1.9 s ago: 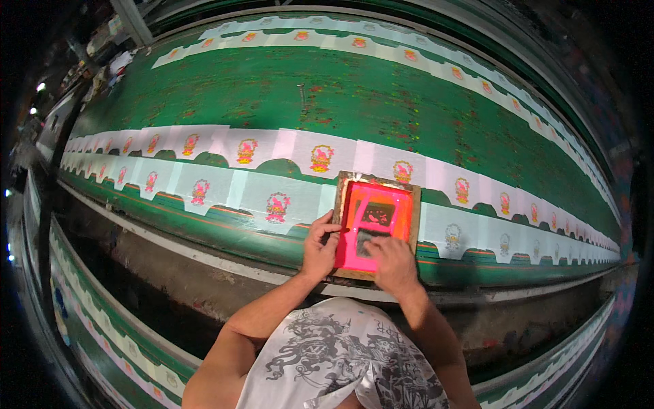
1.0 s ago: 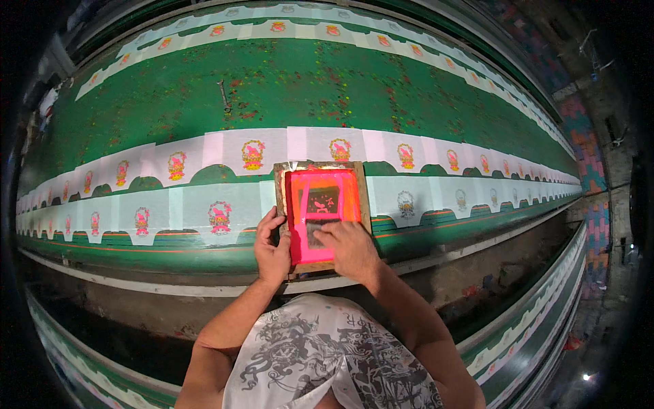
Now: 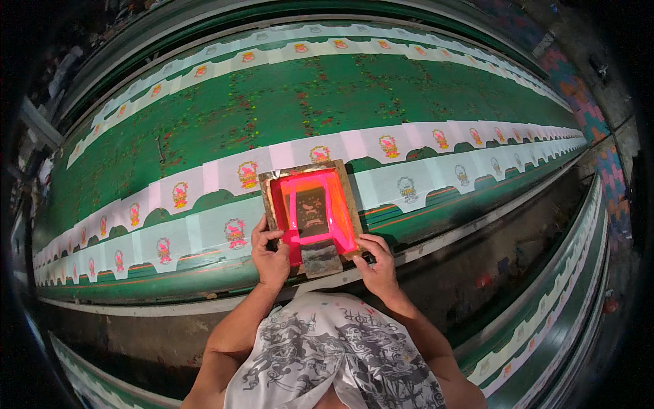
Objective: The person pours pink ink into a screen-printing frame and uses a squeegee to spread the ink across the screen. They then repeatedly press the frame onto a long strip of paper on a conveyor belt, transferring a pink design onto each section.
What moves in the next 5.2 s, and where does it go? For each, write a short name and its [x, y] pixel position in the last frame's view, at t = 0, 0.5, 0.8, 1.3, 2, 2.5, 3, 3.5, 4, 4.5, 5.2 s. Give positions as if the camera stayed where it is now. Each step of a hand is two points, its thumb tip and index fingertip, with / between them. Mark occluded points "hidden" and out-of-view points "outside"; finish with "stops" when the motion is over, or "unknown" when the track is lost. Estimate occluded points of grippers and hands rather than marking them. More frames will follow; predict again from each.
wooden screen-printing frame: [312, 214] [327, 214] [325, 216] [328, 215] [328, 214] [328, 214] [328, 214] [376, 197] [405, 192] stops
small gray squeegee: [321, 260] [332, 256] [333, 257] [325, 197] [328, 219] [330, 225] [338, 257] [384, 241] [411, 232] [417, 231] [414, 206]
left hand: [285, 242]/[282, 234] [293, 242]/[289, 235] [293, 243]/[290, 236] [297, 243]/[296, 237] [299, 243]/[299, 238] [301, 245]/[301, 239] [300, 243]/[300, 239] [345, 226]/[345, 224] [370, 220]/[369, 218] [373, 221]/[374, 219] [377, 223]/[378, 222]
right hand: [357, 257]/[358, 240] [364, 262]/[364, 244] [341, 271]/[329, 256] [340, 200]/[326, 194] [344, 224]/[329, 214] [341, 236]/[327, 224] [349, 273]/[338, 257] [412, 238]/[413, 222] [440, 232]/[441, 216] [425, 239]/[416, 229] [428, 212]/[415, 206]

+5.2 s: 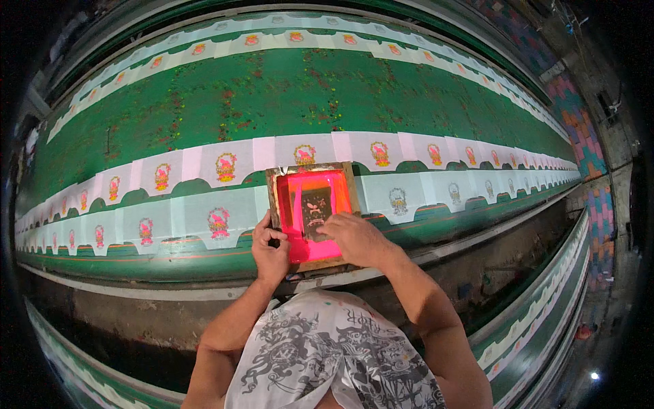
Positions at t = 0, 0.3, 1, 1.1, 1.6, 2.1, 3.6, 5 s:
wooden screen-printing frame: [316, 215] [316, 215] [315, 213] [315, 213] [315, 213] [315, 213] [314, 212] [384, 206]
small gray squeegee: [320, 232] [313, 192] [325, 247] [325, 247] [331, 242] [321, 249] [320, 259] [401, 241]
left hand: [284, 241]/[283, 240] [284, 241]/[282, 236] [229, 326]/[228, 317] [230, 330]/[234, 324] [235, 329]/[243, 324] [220, 329]/[219, 320] [280, 240]/[276, 229] [355, 232]/[354, 227]
right hand: [336, 241]/[323, 232] [325, 202]/[311, 190] [342, 253]/[323, 244] [341, 252]/[324, 243] [348, 246]/[330, 237] [337, 256]/[320, 245] [338, 267]/[337, 248] [409, 252]/[400, 241]

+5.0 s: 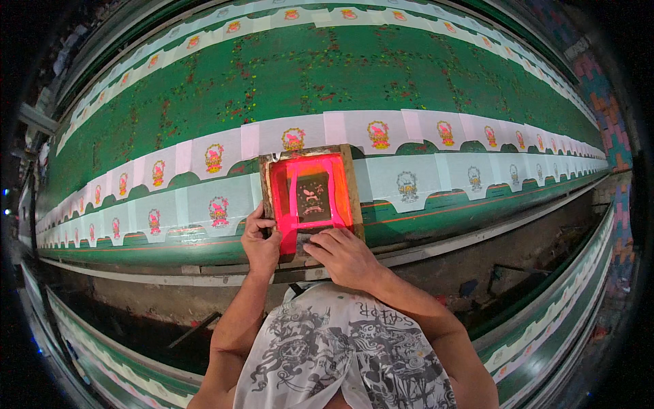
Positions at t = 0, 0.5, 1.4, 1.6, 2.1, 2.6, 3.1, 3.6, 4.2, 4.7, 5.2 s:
wooden screen-printing frame: [312, 201] [314, 201] [317, 203] [316, 201] [315, 202] [315, 204] [348, 195] [403, 189] [394, 190] [399, 191] [400, 190]
small gray squeegee: [312, 247] [316, 249] [313, 220] [313, 244] [311, 179] [314, 251] [354, 247] [407, 235] [404, 236] [405, 176] [408, 218]
left hand: [278, 230]/[272, 225] [280, 229]/[277, 226] [284, 232]/[281, 229] [285, 231]/[283, 229] [284, 226]/[278, 212] [285, 229]/[283, 213] [313, 223]/[311, 217] [367, 213]/[365, 209] [360, 215]/[359, 211] [367, 216]/[366, 212] [369, 218]/[370, 215]
right hand: [322, 260]/[309, 247] [323, 256]/[314, 242] [323, 233]/[311, 218] [330, 253]/[313, 239] [324, 190]/[310, 175] [327, 264]/[311, 249] [387, 244]/[392, 224] [442, 234]/[445, 218] [412, 251]/[403, 236] [420, 185]/[406, 174] [418, 231]/[408, 218]

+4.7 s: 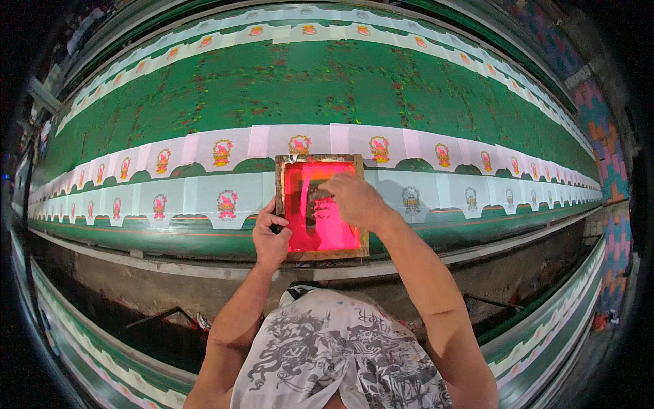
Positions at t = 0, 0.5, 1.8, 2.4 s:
wooden screen-printing frame: [322, 207] [324, 206] [322, 209] [386, 201]
small gray squeegee: [321, 191] [320, 235] [319, 256] [387, 244]
left hand: [287, 229]/[284, 224] [290, 230]/[288, 227] [288, 231]/[287, 228] [353, 220]/[355, 217]
right hand: [337, 201]/[323, 189] [330, 250]/[319, 235] [328, 272]/[321, 257] [445, 247]/[444, 234]

